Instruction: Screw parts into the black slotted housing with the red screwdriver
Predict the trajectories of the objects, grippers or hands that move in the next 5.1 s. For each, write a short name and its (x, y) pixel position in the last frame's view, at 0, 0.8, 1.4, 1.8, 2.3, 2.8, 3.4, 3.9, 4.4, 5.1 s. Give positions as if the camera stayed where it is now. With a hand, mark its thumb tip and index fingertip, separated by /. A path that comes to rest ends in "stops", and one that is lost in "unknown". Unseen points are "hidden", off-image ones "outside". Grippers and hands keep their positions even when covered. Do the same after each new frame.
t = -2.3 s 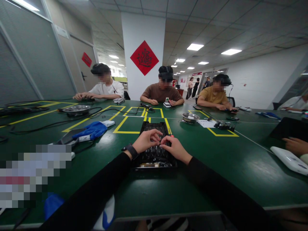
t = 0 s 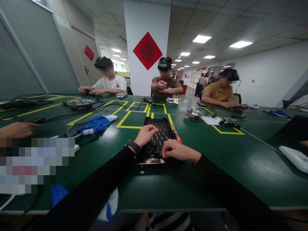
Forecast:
red and black screwdriver: (178, 138) (178, 141) (183, 125) (182, 127) (180, 133) (179, 133) (180, 133) (180, 134) (185, 133) (188, 128)
left hand: (158, 130)/(158, 132) (158, 130)/(158, 132) (158, 130)/(158, 132) (158, 130)/(158, 132) (158, 130)/(158, 132) (159, 130)/(159, 132) (162, 154)/(164, 153) (162, 154)/(163, 153) (161, 154)/(163, 153) (164, 146)/(166, 144)
right hand: (163, 156)/(164, 157) (177, 136)/(180, 135) (190, 121)/(190, 121) (185, 124)/(183, 124) (178, 130)/(179, 131) (177, 131)/(178, 132) (178, 131)/(177, 132) (179, 131)/(178, 131) (184, 129)/(184, 130) (190, 124)/(188, 126)

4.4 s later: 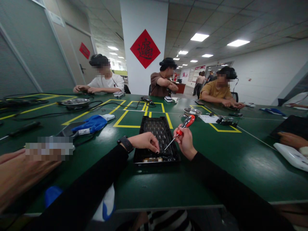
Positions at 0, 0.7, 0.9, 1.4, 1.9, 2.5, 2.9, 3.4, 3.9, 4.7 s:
red and black screwdriver: (181, 131) (184, 127) (184, 128) (174, 135) (171, 136) stops
left hand: (158, 153)/(160, 152) (161, 145)/(163, 143) (162, 141)/(161, 139) (162, 137)/(158, 138) (164, 144)/(162, 142) (163, 137)/(164, 138) (164, 138)/(163, 139) (164, 137)/(163, 138) (161, 130)/(163, 132) (160, 127)/(162, 132)
right hand: (181, 128)/(181, 129) (187, 123)/(185, 124) (182, 124)/(180, 125) (174, 132)/(177, 130) (163, 140)/(160, 139) (164, 137)/(163, 136) (164, 138)/(164, 137) (165, 138)/(165, 138) (165, 150)/(165, 150) (163, 154)/(160, 156)

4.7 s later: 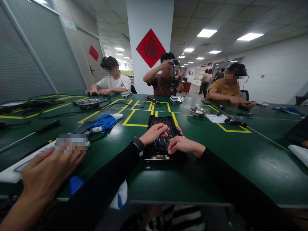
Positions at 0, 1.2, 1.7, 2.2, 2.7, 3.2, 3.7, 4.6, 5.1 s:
red and black screwdriver: (180, 132) (183, 135) (191, 120) (177, 127) stops
left hand: (167, 126)/(170, 131) (173, 145)/(172, 142) (175, 138)/(174, 139) (176, 147)/(175, 150) stops
right hand: (171, 152)/(168, 154) (182, 134)/(186, 134) (196, 118)/(192, 115) (182, 125)/(174, 124) (182, 126)/(176, 126) (180, 127)/(178, 125) (181, 126)/(177, 124) (179, 128)/(177, 126) (182, 126)/(176, 123)

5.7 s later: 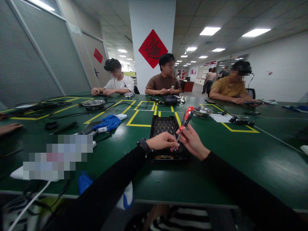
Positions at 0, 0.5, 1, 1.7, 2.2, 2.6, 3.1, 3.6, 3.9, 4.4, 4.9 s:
red and black screwdriver: (183, 126) (182, 126) (182, 127) (181, 126) (181, 128) (181, 127) (181, 128) (181, 127) (186, 124) (194, 126) (186, 133)
left hand: (180, 146)/(178, 150) (180, 145)/(178, 149) (180, 145)/(178, 149) (180, 146)/(178, 149) (179, 149)/(176, 151) (180, 147)/(178, 149) (180, 147)/(178, 149) (180, 146)/(178, 148) (179, 152)/(178, 149) (178, 147)/(179, 146) (176, 141)/(178, 140)
right hand: (183, 128)/(183, 128) (184, 128)/(179, 122) (186, 127)/(179, 123) (184, 128)/(179, 124) (181, 130)/(180, 126) (185, 127)/(179, 125) (186, 127)/(178, 126) (185, 127)/(178, 123) (190, 124)/(183, 121) (194, 123)/(191, 126) (185, 133)/(190, 136)

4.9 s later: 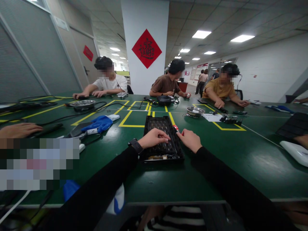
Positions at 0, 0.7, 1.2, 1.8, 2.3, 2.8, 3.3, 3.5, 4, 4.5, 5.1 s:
red and black screwdriver: (179, 133) (179, 135) (179, 135) (179, 135) (179, 134) (185, 121) (179, 128) (180, 128) (180, 129) (180, 129) (176, 127)
left hand: (169, 141)/(170, 139) (166, 135)/(167, 135) (165, 130)/(165, 135) (165, 130)/(165, 135) (166, 131)/(165, 135) (170, 144)/(169, 141) (169, 150)/(171, 145) (172, 143)/(168, 150) (172, 138)/(167, 153) (171, 138)/(166, 153) (171, 147)/(171, 150)
right hand: (178, 133)/(182, 135) (168, 139)/(168, 139) (165, 153)/(166, 154) (166, 152)/(167, 152) (179, 134)/(182, 133) (187, 120)/(182, 121) (181, 126)/(177, 126) (183, 126)/(178, 127) (182, 126)/(177, 127) (182, 126)/(177, 127) (179, 125)/(171, 123)

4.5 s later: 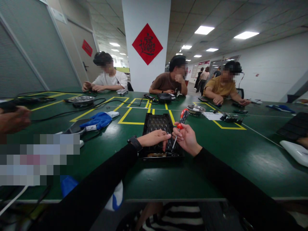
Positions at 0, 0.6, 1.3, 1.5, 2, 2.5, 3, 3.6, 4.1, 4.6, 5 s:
red and black screwdriver: (180, 126) (176, 125) (174, 121) (173, 123) (174, 124) (174, 125) (173, 124) (174, 125) (175, 126) (173, 124) (181, 122)
left hand: (171, 136)/(166, 151) (171, 144)/(170, 148) (171, 143)/(172, 145) (171, 142)/(172, 146) (170, 142)/(171, 146) (171, 145)/(172, 146) (171, 145)/(170, 146) (171, 144)/(171, 146) (171, 145)/(171, 146) (171, 145)/(170, 147) (171, 137)/(172, 140)
right hand: (182, 124)/(177, 125) (179, 123)/(171, 121) (177, 124)/(171, 120) (175, 127)/(173, 123) (178, 124)/(171, 120) (176, 126)/(172, 123) (177, 126)/(173, 123) (178, 126)/(170, 122) (177, 126)/(174, 126) (177, 126)/(172, 124) (183, 120)/(178, 122)

